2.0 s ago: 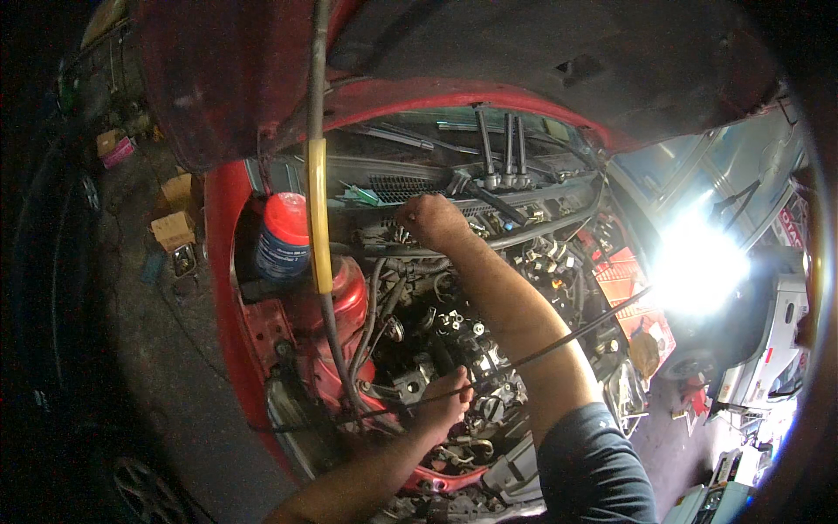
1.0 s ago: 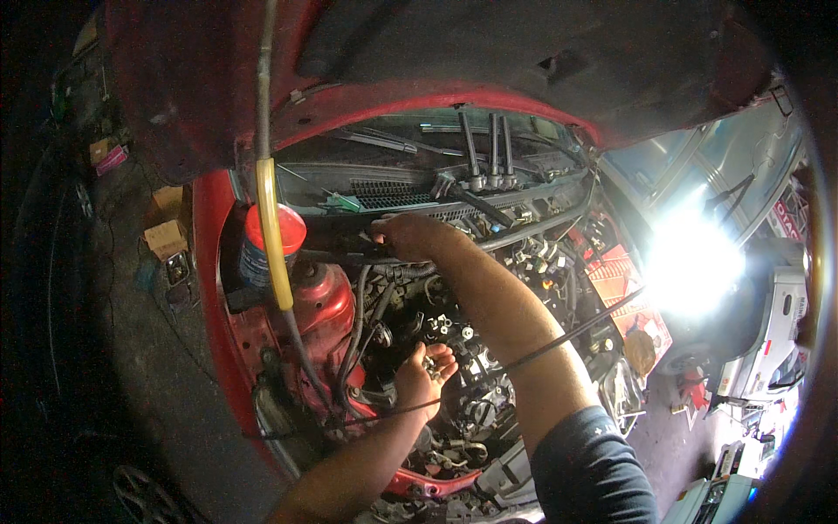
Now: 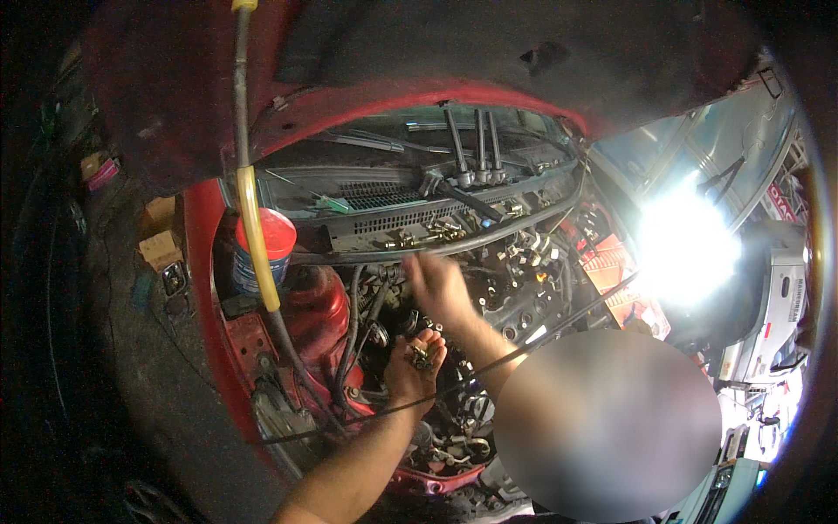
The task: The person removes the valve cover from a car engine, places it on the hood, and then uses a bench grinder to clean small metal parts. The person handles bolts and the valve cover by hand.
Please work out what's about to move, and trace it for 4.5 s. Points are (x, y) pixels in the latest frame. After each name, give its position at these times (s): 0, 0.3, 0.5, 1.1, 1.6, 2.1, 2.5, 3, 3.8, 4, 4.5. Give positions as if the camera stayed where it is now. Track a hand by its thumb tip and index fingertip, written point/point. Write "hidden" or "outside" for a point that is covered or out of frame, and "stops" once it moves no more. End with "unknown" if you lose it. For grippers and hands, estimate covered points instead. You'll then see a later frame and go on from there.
left hand: (397, 341)/(421, 337) (393, 336)/(415, 333) (395, 337)/(406, 343) (388, 335)/(398, 347) (391, 336)/(401, 347) (393, 337)/(404, 344) (387, 335)/(412, 325) (386, 336)/(403, 342) (390, 336)/(406, 346) stops
right hand: (401, 264)/(414, 272) (394, 351)/(401, 345) (410, 278)/(416, 268) (382, 236)/(390, 231) (398, 192)/(409, 205) (394, 207)/(408, 215) (397, 302)/(408, 311) (392, 253)/(401, 244) (441, 225)/(451, 221) (441, 218)/(443, 218) (431, 222)/(437, 215)

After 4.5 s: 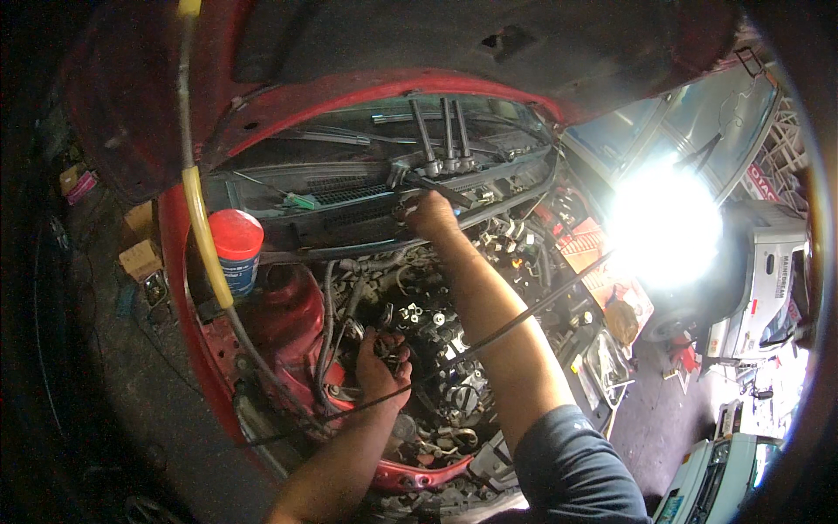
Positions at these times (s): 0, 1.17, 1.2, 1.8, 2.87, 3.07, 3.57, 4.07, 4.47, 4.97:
handful of metal bolts: (389, 351) (391, 356) (391, 357) (392, 352) (390, 357) (394, 353) (462, 447) outside outside hidden
single metal bolt: hidden hidden hidden hidden hidden hidden (537, 488) outside outside hidden
left hand: (368, 331)/(384, 341) (371, 333)/(385, 346) (372, 334)/(385, 347) (375, 331)/(387, 343) (373, 334)/(385, 344) (371, 332)/(386, 341) (453, 420)/(490, 418) outside outside unknown
right hand: (402, 213)/(408, 207) (414, 229)/(411, 225) (414, 231)/(410, 227) (424, 232)/(433, 226) (399, 224)/(409, 215) (424, 223)/(428, 219) (541, 484)/(531, 483) outside outside unknown

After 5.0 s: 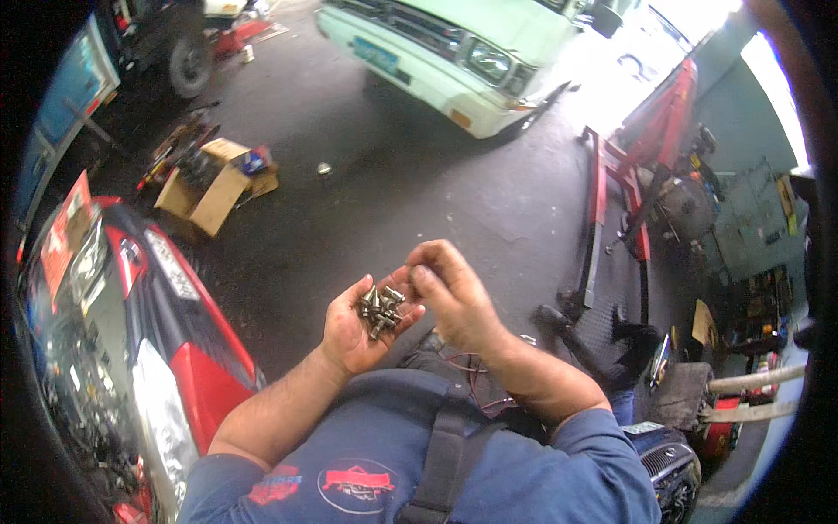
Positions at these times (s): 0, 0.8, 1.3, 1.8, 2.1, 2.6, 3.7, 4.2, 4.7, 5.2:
handful of metal bolts: (380, 309) (520, 164) (619, 149) (666, 192) (674, 200) (710, 215) (708, 241) (701, 315) (700, 285) (694, 219)
black pedestal fan: (683, 210) (683, 210) (683, 210) (683, 210) (683, 210) (683, 210) (683, 210) (691, 206) (707, 208) (707, 207)
left hand: (367, 275)/(403, 271) (524, 154)/(527, 158) (623, 149)/(623, 151) (669, 194)/(669, 194) (676, 200)/(676, 201) (711, 215)/(711, 216) (707, 238)/(707, 241) (696, 309)/(697, 310) (698, 282)/(699, 282) (691, 213)/(692, 216)
right hand: (412, 271)/(407, 262) (579, 215)/(580, 217) (556, 341)/(554, 345) (637, 281)/(634, 284) (677, 261)/(676, 259) (675, 321)/(672, 321) (706, 214)/(701, 215) (694, 190)/(686, 196) (702, 191)/(698, 198) (700, 202)/(698, 211)

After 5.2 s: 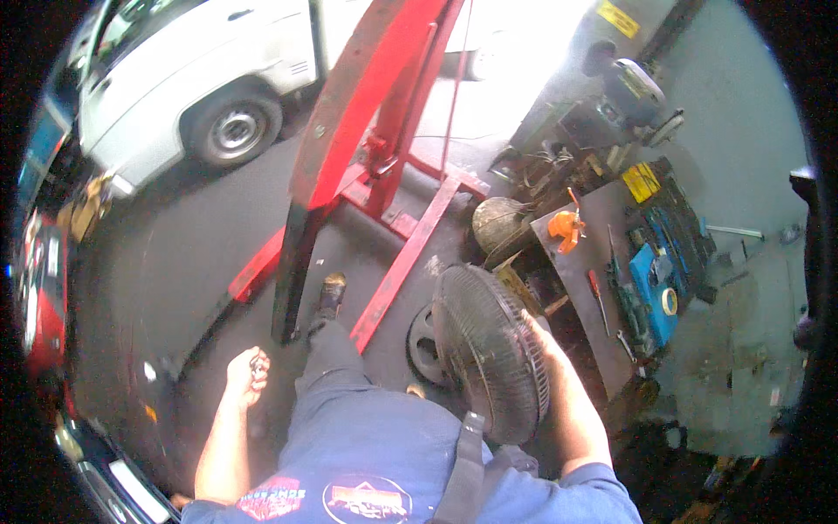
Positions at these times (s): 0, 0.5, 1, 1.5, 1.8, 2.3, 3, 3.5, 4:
handful of metal bolts: (255, 368) (319, 205) (327, 164) (378, 133) (395, 119) (398, 123) hidden hidden (154, 355)
black pedestal fan: (488, 351) (483, 225) (483, 225) (483, 225) (483, 225) (503, 252) (501, 323) (463, 315) (485, 303)
left hand: (256, 348)/(260, 357) (332, 193)/(327, 203) (340, 152)/(338, 161) (390, 122)/(387, 131) (408, 112)/(404, 120) (412, 116)/(407, 124) (249, 309)/(244, 312) (210, 318)/(213, 328) (148, 345)/(152, 344)
right hand: (525, 312)/(516, 338) (532, 261)/(541, 270) (587, 139)/(607, 125) (578, 159)/(591, 145) (499, 288)/(537, 294) (524, 279)/(540, 307) (505, 277)/(522, 295) (448, 253)/(474, 234) (308, 198)/(336, 171)

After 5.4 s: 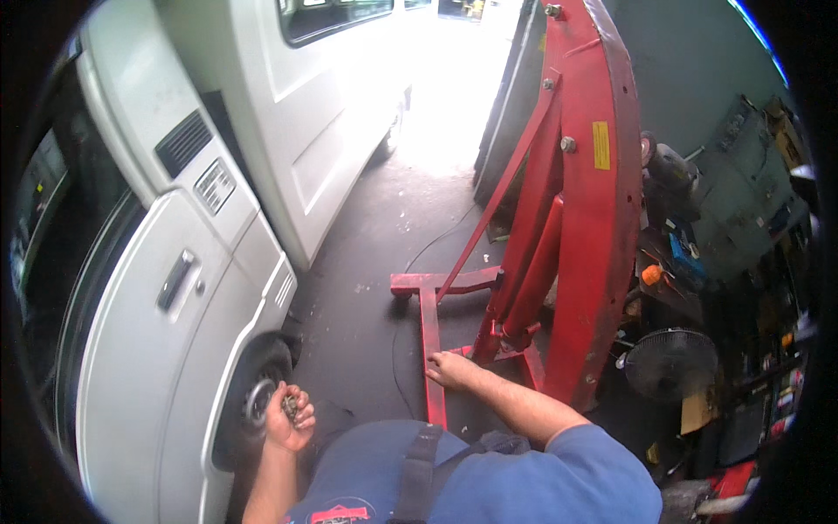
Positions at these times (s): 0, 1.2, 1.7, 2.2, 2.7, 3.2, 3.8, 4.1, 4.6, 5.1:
handful of metal bolts: (291, 407) (399, 126) (457, 129) hidden hidden hidden hidden hidden hidden (516, 142)
black power plug with cord: hidden hidden hidden hidden (602, 189) (621, 157) (592, 90) stops
left hand: (282, 382)/(292, 394) (406, 120)/(404, 124) (463, 128)/(460, 130) (475, 140)/(470, 141) (465, 149)/(459, 151) (472, 150)/(468, 150) (461, 141)/(456, 141) (473, 132)/(468, 133) (498, 132)/(494, 133) (522, 144)/(521, 148)
right hand: (427, 375)/(431, 362) (479, 189)/(481, 192) (533, 178)/(533, 182) (595, 177)/(597, 182) (594, 196)/(596, 202) (617, 170)/(619, 174) (590, 96)/(590, 94) (587, 96)/(586, 95) (588, 137)/(592, 137) (523, 157)/(524, 164)

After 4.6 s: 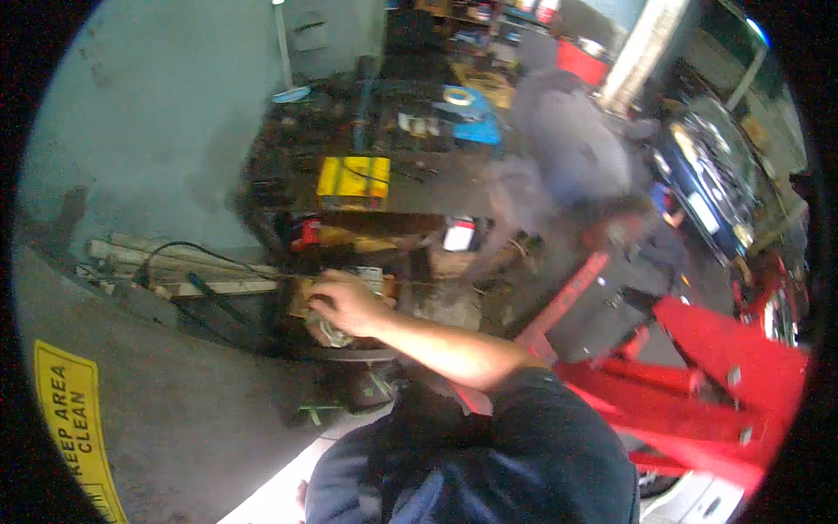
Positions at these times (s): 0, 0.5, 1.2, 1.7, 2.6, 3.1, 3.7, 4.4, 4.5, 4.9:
handful of metal bolts: hidden (386, 474) (508, 477) (546, 494) hidden hidden hidden (670, 412) (690, 395) hidden
left hand: (303, 478)/(311, 483) (384, 463)/(397, 462) (508, 466)/(522, 467) (564, 476)/(562, 484) (706, 455)/(702, 452) (629, 430)/(620, 425) (620, 436)/(613, 430) (672, 415)/(666, 423) (692, 394)/(686, 403) (715, 303)/(712, 312)
right hand: (313, 305)/(306, 291) (479, 467)/(476, 457) (534, 486)/(534, 477) (572, 502)/(576, 491) (630, 480)/(621, 483) (613, 502)/(611, 504) (602, 506)/(595, 507) (669, 439)/(666, 440) (677, 424)/(673, 426) (702, 335)/(697, 334)

